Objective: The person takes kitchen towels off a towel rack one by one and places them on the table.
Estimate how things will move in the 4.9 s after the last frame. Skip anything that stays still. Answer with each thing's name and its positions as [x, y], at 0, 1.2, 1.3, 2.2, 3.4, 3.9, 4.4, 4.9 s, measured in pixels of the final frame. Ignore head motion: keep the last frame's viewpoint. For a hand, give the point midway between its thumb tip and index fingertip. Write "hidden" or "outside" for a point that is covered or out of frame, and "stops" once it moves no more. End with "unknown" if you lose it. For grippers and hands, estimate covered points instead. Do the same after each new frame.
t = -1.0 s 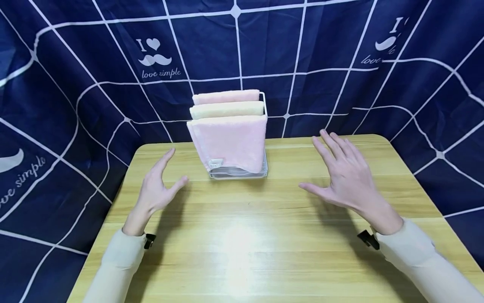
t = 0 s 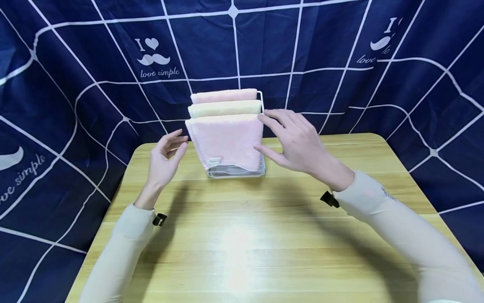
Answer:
pink towel with white label: [228, 142] [228, 145] [228, 145] [230, 143] [238, 120] [250, 111] [266, 99] [300, 104]
left hand: [189, 138] [195, 132] stops
right hand: [264, 130] [235, 118] [235, 118] [238, 116] [259, 89] [278, 82] [302, 68] [327, 66]

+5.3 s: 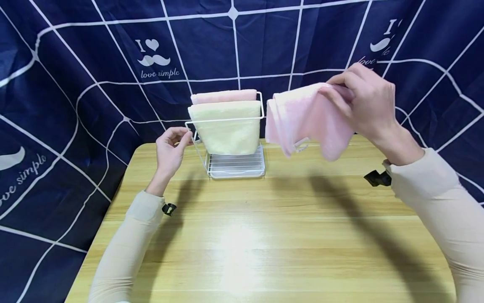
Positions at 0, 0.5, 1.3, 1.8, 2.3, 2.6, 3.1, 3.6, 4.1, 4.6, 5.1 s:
pink towel with white label: [312, 118] [313, 137] [302, 157] [299, 170] [296, 175] [296, 171] [296, 167] stops
right hand: [336, 86] [334, 109] [319, 135] [317, 149] [312, 156] [312, 151] [311, 144] [311, 142] [305, 140] [304, 139] [306, 137]

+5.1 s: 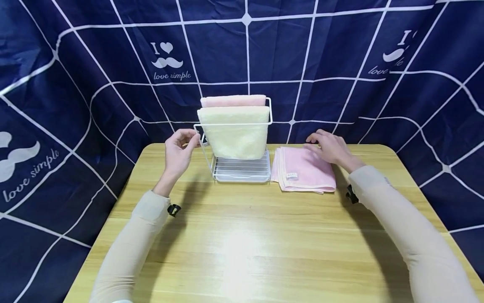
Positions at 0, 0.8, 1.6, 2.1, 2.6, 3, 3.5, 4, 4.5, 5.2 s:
right hand: [314, 143] [304, 122] [284, 102] [265, 100] [250, 107] [247, 110] [246, 111] [246, 111] [247, 110] [249, 106]

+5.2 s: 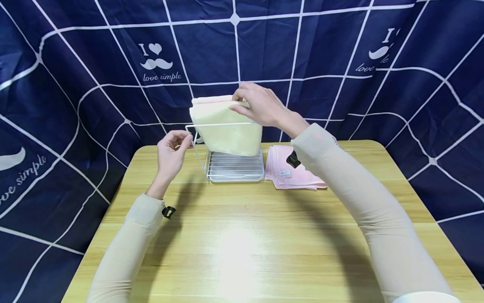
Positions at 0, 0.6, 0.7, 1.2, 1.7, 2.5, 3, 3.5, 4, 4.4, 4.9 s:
pale yellow towel: [229, 128] [230, 123] [230, 121] [232, 111] [238, 104] [255, 96] [274, 89] [297, 111] [302, 136] [293, 165] [272, 187]
right hand: [239, 105] [243, 98] [245, 97] [255, 85] [268, 78] [289, 67] [307, 57] [321, 68] [323, 106] [306, 144] [285, 168]

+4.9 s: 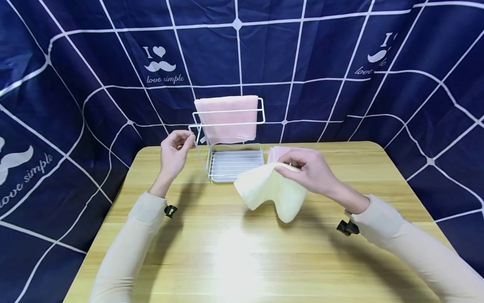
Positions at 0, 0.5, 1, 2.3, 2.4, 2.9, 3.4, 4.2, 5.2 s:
pale yellow towel: [272, 188] [257, 204] [241, 224] [242, 218] [242, 217] [242, 218] [235, 221] stops
right hand: [285, 169] [269, 185] [252, 205] [249, 194] [249, 193] [250, 193] [244, 196] [249, 191] [251, 157]

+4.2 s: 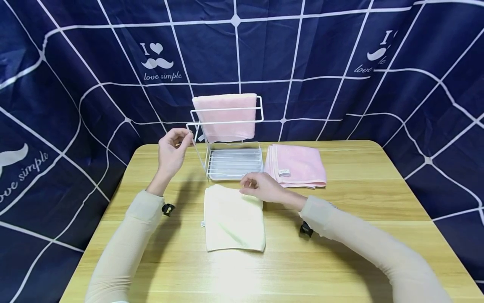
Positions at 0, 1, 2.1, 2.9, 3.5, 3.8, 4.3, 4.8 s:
right hand: [247, 190] [249, 156] [242, 96] [240, 87] [237, 97] [236, 99] [238, 98] [239, 96]

